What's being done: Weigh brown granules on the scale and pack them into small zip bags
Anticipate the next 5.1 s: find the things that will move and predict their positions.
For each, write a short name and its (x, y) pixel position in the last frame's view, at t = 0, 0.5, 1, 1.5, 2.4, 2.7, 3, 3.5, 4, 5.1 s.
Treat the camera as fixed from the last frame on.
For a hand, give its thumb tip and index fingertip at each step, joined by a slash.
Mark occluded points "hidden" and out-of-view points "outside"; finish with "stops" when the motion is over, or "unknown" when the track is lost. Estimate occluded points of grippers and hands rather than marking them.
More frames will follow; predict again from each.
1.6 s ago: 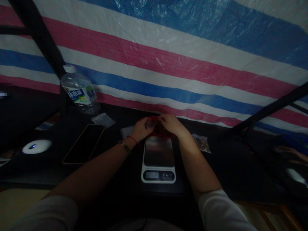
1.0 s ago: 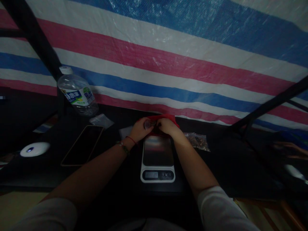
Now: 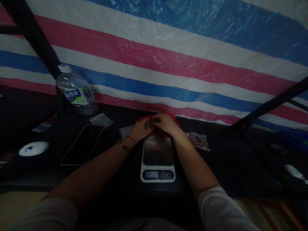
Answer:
small clear plastic cup: (151, 124) (150, 122) (150, 122) (151, 120) (162, 146) (158, 147) (158, 147) (158, 147) (158, 147) (159, 131)
small clear zip bag: (147, 125) (146, 124) (146, 123) (145, 123) (145, 123) (147, 124) (150, 126) (151, 128) (149, 125) (151, 131)
left hand: (153, 128)/(153, 122) (152, 126)/(151, 120) (152, 126)/(151, 118) (151, 125)/(149, 118) (151, 126)/(149, 119) (153, 128)/(151, 119) (154, 131)/(154, 121) (156, 133)/(156, 121) (155, 129)/(152, 121) (158, 137)/(157, 129)
right hand: (155, 123)/(151, 120) (158, 119)/(154, 118) (156, 120)/(152, 119) (159, 121)/(152, 117) (157, 149)/(155, 138) (155, 128)/(150, 128) (149, 127)/(147, 128) (152, 129)/(150, 130) (167, 124)/(164, 127) (157, 135)/(160, 128)

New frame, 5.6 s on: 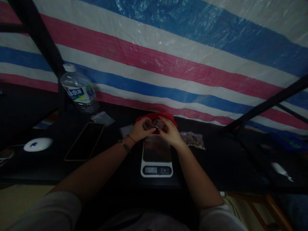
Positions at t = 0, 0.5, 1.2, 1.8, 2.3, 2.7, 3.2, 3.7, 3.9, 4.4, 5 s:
small clear plastic cup: (157, 124) (160, 142) stops
small clear zip bag: (148, 125) (144, 129) (155, 123) (153, 123) (151, 123) (153, 124) (153, 124) (153, 125) (153, 126) (152, 126) (192, 134)
left hand: (155, 129)/(152, 123) (146, 121)/(151, 120) (154, 125)/(154, 121) (147, 119)/(147, 118) (146, 119)/(145, 119) (148, 120)/(146, 121) (148, 120)/(147, 121) (149, 122)/(149, 122) (151, 123)/(151, 123) (151, 124)/(152, 124) (153, 121)/(154, 122)
right hand: (160, 130)/(158, 118) (159, 137)/(156, 125) (158, 120)/(156, 118) (157, 120)/(155, 121) (156, 120)/(154, 121) (157, 120)/(156, 121) (158, 120)/(156, 121) (155, 122)/(154, 123) (154, 123)/(153, 124) (153, 123)/(152, 124) (198, 132)/(196, 133)

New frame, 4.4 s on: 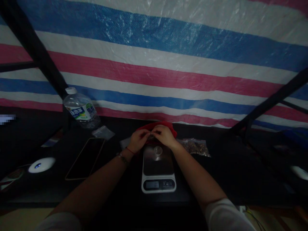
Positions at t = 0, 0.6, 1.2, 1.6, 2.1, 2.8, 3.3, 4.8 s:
small clear zip bag: (151, 137) (192, 143) (208, 163) (210, 161) (203, 154) (208, 162) stops
small clear zip bag: hidden (129, 148) (129, 148) (131, 151) (135, 152) (154, 126) (154, 132) (156, 131)
left hand: (150, 134)/(151, 134) (151, 132)/(151, 133) (134, 156)/(133, 155) (134, 155)/(134, 158) (133, 155)/(132, 156) (153, 133)/(153, 133) (156, 141)/(155, 142) (150, 135)/(149, 137)
right hand: (152, 133)/(151, 134) (198, 139)/(197, 140) (215, 155)/(215, 152) (214, 154)/(211, 151) (197, 148)/(193, 146) (156, 135)/(153, 132) (157, 139)/(153, 140) (156, 136)/(157, 141)

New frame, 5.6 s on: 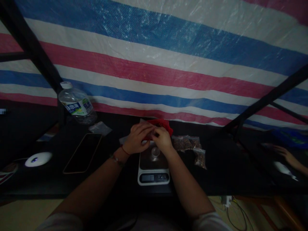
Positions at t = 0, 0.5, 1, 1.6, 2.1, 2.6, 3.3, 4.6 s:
small clear plastic cup: (155, 153) (155, 153) (153, 145) (151, 146) (151, 146) (151, 146) (151, 146) (148, 131)
small clear zip bag: (148, 130) (141, 131) (131, 129) (132, 130) (129, 127) (130, 129) (132, 134) (144, 133)
left hand: (149, 140)/(153, 130) (147, 137)/(147, 127) (136, 132)/(134, 123) (137, 134)/(132, 127) (133, 129)/(131, 122) (134, 131)/(133, 125) (137, 134)/(136, 127) (149, 134)/(148, 129)
right hand: (152, 134)/(149, 133) (157, 154)/(153, 141) (151, 149)/(150, 139) (147, 137)/(145, 128) (150, 134)/(145, 135) (145, 137)/(140, 136) (152, 137)/(147, 129) (152, 129)/(149, 127)

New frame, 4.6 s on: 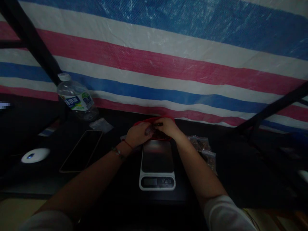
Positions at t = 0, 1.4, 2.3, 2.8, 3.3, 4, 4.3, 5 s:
right hand: (156, 128)/(152, 126) (152, 127)/(149, 124) (155, 134)/(152, 133) (154, 123)/(152, 120) (153, 125)/(145, 124) (158, 134)/(157, 132) (158, 127)/(155, 126) (153, 126)/(147, 125)

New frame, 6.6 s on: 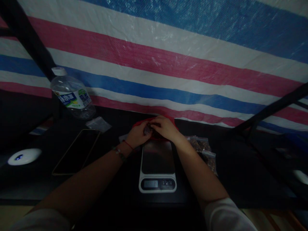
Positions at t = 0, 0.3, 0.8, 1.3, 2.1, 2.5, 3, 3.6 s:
small clear plastic cup: (149, 129) (149, 128) (155, 130) (159, 160) stops
small clear zip bag: (146, 130) (146, 130) (149, 132) (151, 155) (158, 141) (155, 136) (150, 133) (147, 133)
left hand: (151, 131)/(151, 122) (151, 131)/(151, 122) (154, 136)/(156, 127) (153, 169)/(162, 154) (155, 146)/(169, 126) (150, 146)/(157, 123) (155, 141)/(156, 129) (153, 142)/(152, 129)
right hand: (152, 126)/(148, 125) (152, 128)/(147, 126) (169, 127)/(165, 125) (179, 153)/(174, 149) (158, 145)/(152, 141) (158, 144)/(152, 131) (155, 133)/(151, 133) (164, 171)/(156, 150)

